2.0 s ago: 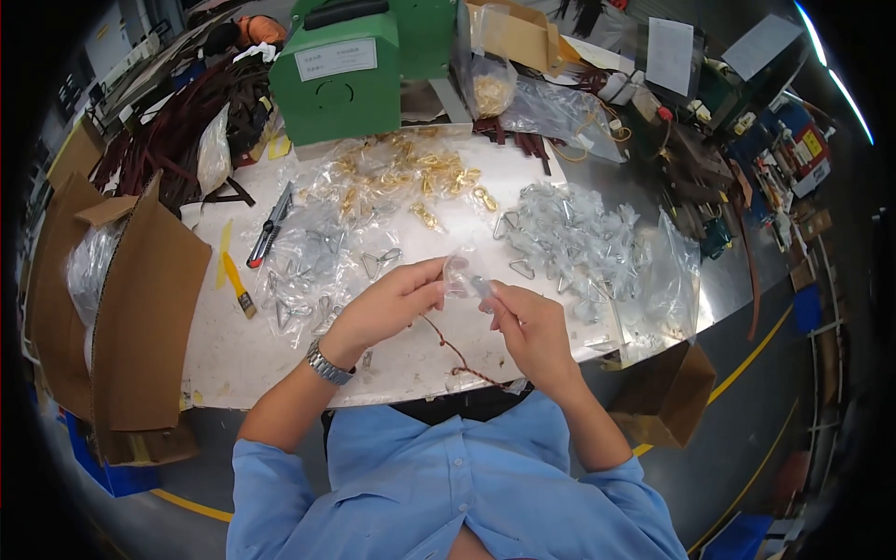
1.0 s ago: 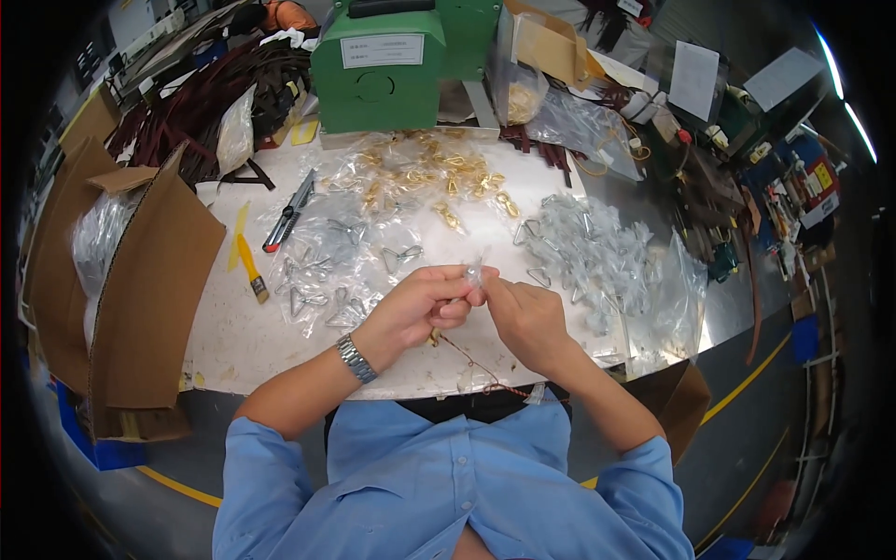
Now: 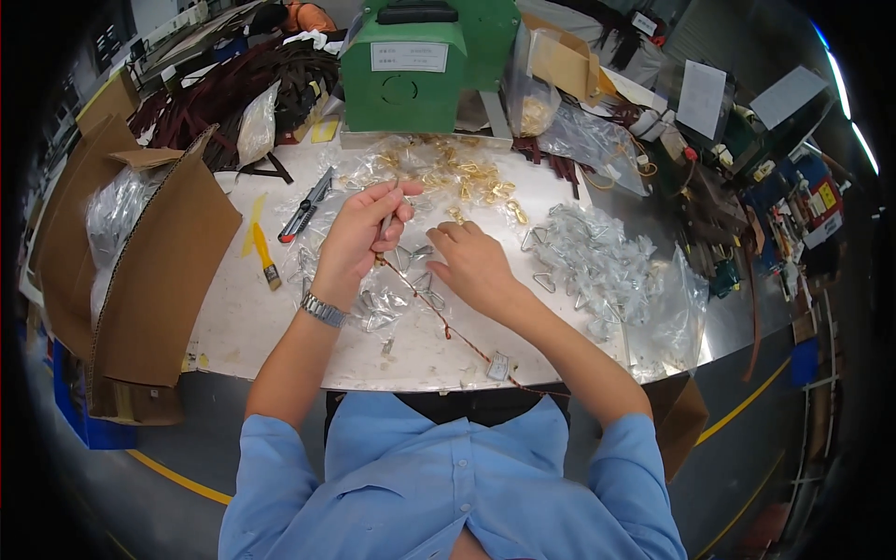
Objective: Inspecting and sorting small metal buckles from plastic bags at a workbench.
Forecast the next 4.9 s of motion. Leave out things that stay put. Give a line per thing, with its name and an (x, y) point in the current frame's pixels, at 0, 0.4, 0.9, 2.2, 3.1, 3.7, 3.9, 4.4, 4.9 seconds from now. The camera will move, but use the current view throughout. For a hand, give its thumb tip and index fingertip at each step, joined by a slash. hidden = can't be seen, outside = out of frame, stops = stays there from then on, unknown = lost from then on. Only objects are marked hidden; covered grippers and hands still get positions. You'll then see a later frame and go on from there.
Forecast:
thin awl on a red cord: (386, 224) (395, 230) (444, 239) (445, 309) (455, 274) (430, 258) (429, 259) (432, 262) (447, 274)
silver triangular buckle: (413, 258) (435, 244) (470, 265) (495, 267) (472, 305) (482, 269) (478, 266) (483, 269) (490, 275)
small clear plastic bag: (414, 255) (434, 247) (480, 272) (488, 273) (513, 278) (506, 272) stops
left hand: (398, 191)/(416, 187) (416, 207)/(428, 205) (461, 258)/(458, 255) (493, 284)/(490, 292) (485, 292)/(485, 298) (471, 264)/(470, 267) (469, 262)/(469, 265) (473, 265)/(471, 269) (481, 279)/(472, 298)
right hand: (439, 257)/(437, 239) (453, 262)/(455, 250) (486, 251)/(469, 260) (514, 247)/(484, 244) (541, 258)/(508, 255) (539, 260)/(506, 255) (534, 262)/(504, 254) (522, 271)/(502, 256) (515, 274)/(505, 254)

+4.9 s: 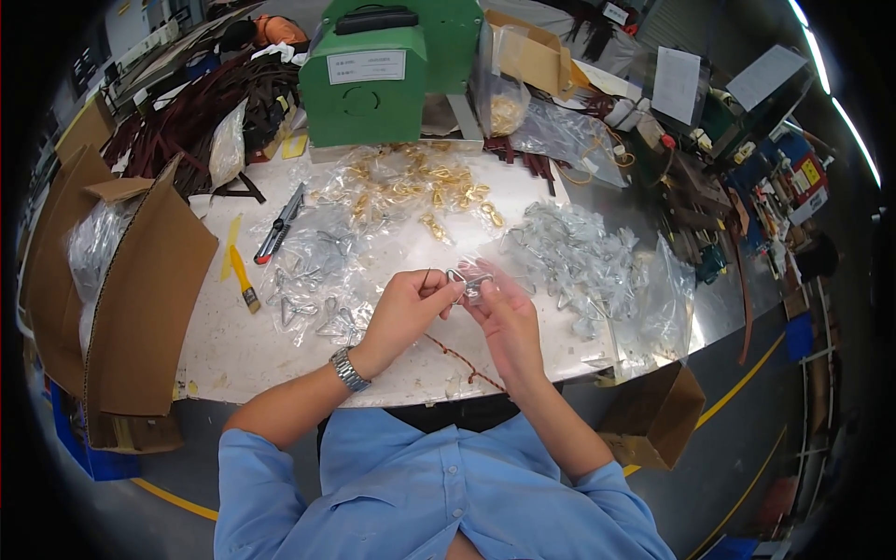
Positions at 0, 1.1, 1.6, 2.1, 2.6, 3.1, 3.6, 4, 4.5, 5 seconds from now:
thin awl on a red cord: (423, 284) (421, 285) (431, 272) (409, 352) (426, 346) (409, 253) (386, 231) (423, 273) (438, 273) (436, 293)
silver triangular buckle: (466, 283) (468, 316) (491, 333) (466, 331) (470, 329) hidden hidden hidden hidden hidden
small clear plastic bag: (483, 280) (470, 294) (470, 311) (465, 324) (469, 324) hidden hidden hidden hidden hidden
silver triangular buckle: hidden hidden hidden hidden hidden (409, 309) (417, 299) (448, 295) (465, 292) (466, 307)
small clear plastic bag: hidden hidden hidden hidden hidden (416, 301) (413, 299) (454, 298) (477, 318) (469, 308)
left hand: (458, 287)/(451, 307) (469, 306)/(475, 304) (439, 279)/(457, 255) (465, 339)/(483, 331) (466, 331)/(488, 321) (429, 253)/(446, 249) (396, 233)/(413, 241) (435, 291)/(424, 283) (460, 283)/(455, 284) (463, 292)/(461, 287)
right hand: (492, 279)/(482, 259) (485, 313)/(452, 323) (497, 328)/(489, 343) (475, 333)/(469, 343) (478, 333)/(468, 338) (571, 255)/(573, 243) (428, 320)/(434, 294) (455, 316)/(454, 283) (468, 319)/(458, 312) (467, 315)/(454, 321)

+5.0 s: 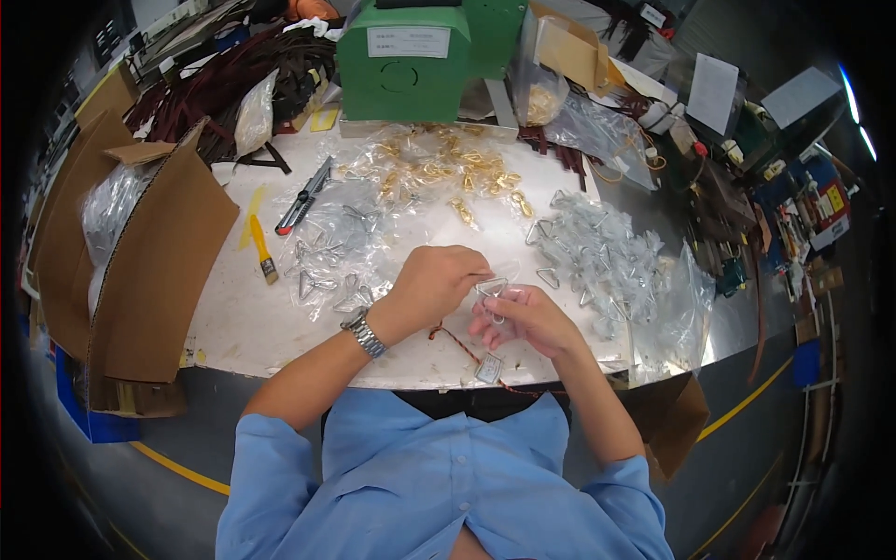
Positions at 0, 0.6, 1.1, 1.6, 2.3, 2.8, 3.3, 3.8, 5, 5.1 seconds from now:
thin awl on a red cord: (462, 279) (447, 319) (461, 271) (450, 284) (453, 273) (460, 278) (456, 280) (436, 268) (376, 221) (347, 249)
silver triangular buckle: (491, 295) (498, 290) (501, 282) (490, 274) (495, 289) (484, 330) (483, 330) (513, 325) hidden hidden
small clear plastic bag: (494, 297) (510, 272) (523, 279) (514, 277) (510, 281) (494, 317) (489, 314) (500, 312) hidden hidden
left hand: (489, 280)/(488, 275) (495, 290)/(494, 299) (491, 289)/(492, 289) (484, 273)/(485, 275) (485, 281)/(482, 296) (485, 297)/(492, 296) (488, 303)/(493, 298) (464, 258)/(480, 245) (395, 213)/(414, 219) (364, 243)/(383, 249)
right hand: (490, 304)/(476, 308) (530, 253)/(496, 246) (550, 259)/(516, 255) (539, 260)/(505, 253) (510, 276)/(494, 257) (492, 318)/(465, 305) (501, 311)/(462, 320) (518, 315)/(505, 338) (521, 266)/(528, 251) (404, 303)/(428, 276)

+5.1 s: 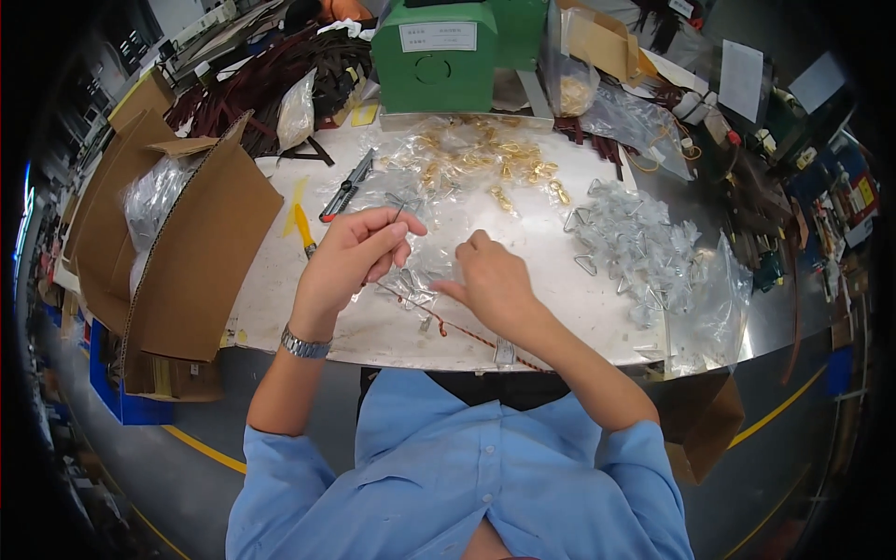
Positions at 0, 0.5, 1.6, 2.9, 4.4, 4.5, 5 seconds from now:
thin awl on a red cord: (388, 231) (402, 280) (470, 213) (479, 244) (503, 265) (503, 260) (481, 248)
silver triangular buckle: (424, 284) (447, 290) (516, 253) (509, 279) (538, 258) (537, 253) (526, 252)
small clear plastic bag: (426, 277) (448, 285) (516, 250) (522, 286) (557, 249) (545, 255) (558, 259)
silver triangular buckle: hidden hidden (478, 263) hidden (473, 244) stops
small clear plastic bag: hidden hidden (483, 258) hidden (487, 231) stops
left hand: (404, 225)/(422, 232) (424, 279)/(425, 273) (488, 228)/(492, 218) (511, 255)/(509, 250) (531, 269)/(537, 280) (530, 266)/(536, 278) (522, 256)/(535, 260)
right hand: (444, 287)/(467, 262) (475, 285)/(475, 264) (524, 248)/(519, 239) (527, 278)/(520, 278) (586, 230)/(554, 218) (574, 242)/(543, 235) (585, 248)/(554, 245)

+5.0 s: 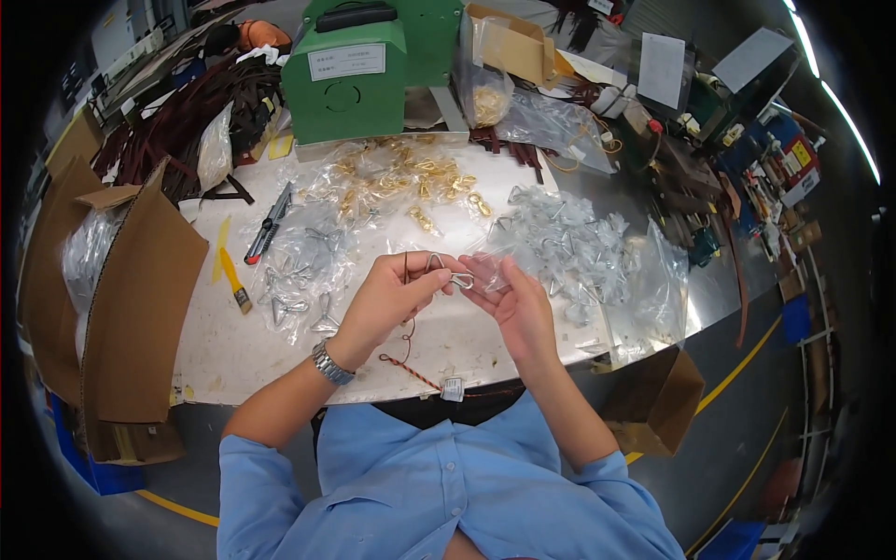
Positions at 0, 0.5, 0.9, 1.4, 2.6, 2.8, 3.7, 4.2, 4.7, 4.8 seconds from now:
thin awl on a red cord: (406, 273) (405, 285) (414, 289) (409, 285) (394, 265) (415, 280) (414, 310) (404, 339) (406, 284) (388, 230)
silver triangular buckle: (449, 273) (452, 275) (447, 281) (463, 275) (482, 287) (456, 319) (478, 316) (456, 314) hidden hidden
small clear plastic bag: (484, 274) (465, 277) (460, 273) (474, 274) (483, 281) (459, 307) (464, 305) (455, 307) hidden hidden
left hand: (448, 276)/(462, 278) (439, 280)/(439, 286) (447, 282)/(451, 281) (451, 280)/(449, 291) (442, 276)/(448, 280) (451, 295)/(465, 292) (436, 296)/(455, 276) (450, 318)/(471, 311) (436, 275)/(452, 269) (400, 237)/(415, 231)
right hand: (512, 258)/(480, 259) (489, 267)/(454, 261) (468, 272)/(441, 269) (500, 262)/(466, 252) (500, 269)/(469, 270) (469, 303)/(446, 313) (485, 313)/(469, 323) (465, 316)/(459, 319) (542, 249)/(538, 256) (580, 225)/(585, 214)

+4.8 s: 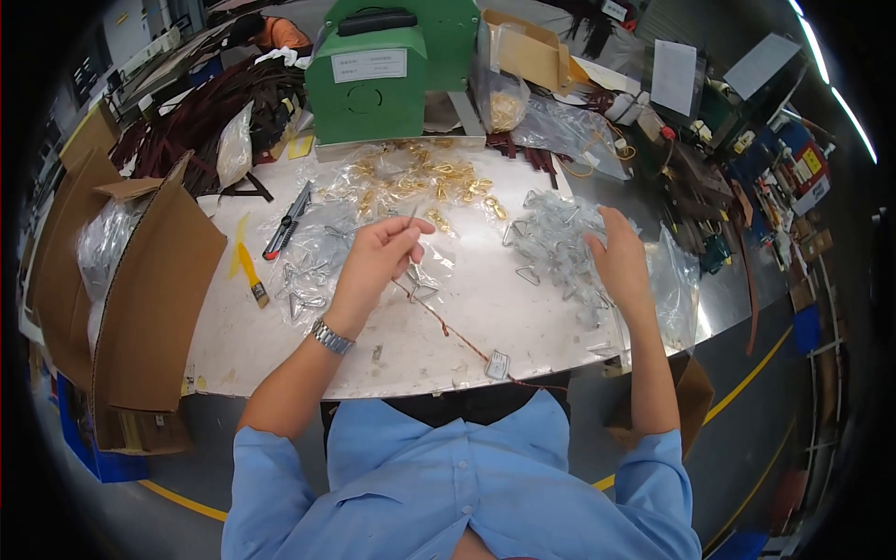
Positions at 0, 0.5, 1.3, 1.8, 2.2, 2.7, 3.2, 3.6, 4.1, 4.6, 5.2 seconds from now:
thin awl on a red cord: (406, 231) (221, 522) (237, 492) (375, 256) (412, 259) (438, 256) (427, 267) (436, 276) (439, 285) (415, 265) (427, 283)
silver triangular buckle: (419, 286) (419, 283) (412, 269) (416, 271) (426, 271) (473, 282) (477, 270) (473, 275) (474, 281) (468, 266) (470, 275)
small clear plastic bag: (431, 272) (425, 266) (426, 259) (411, 272) (421, 281) (473, 291) (478, 278) (485, 270) (467, 275) (497, 265) (487, 268)
right hand: (593, 229)/(598, 219) (430, 303)/(435, 280) (430, 304)/(422, 292) (431, 299)/(428, 292) (455, 257)/(448, 248) (478, 268)/(477, 276) (486, 266)/(474, 276) (506, 250)/(490, 255) (487, 267)/(469, 275) (521, 255)/(494, 259) (480, 274)/(469, 262)

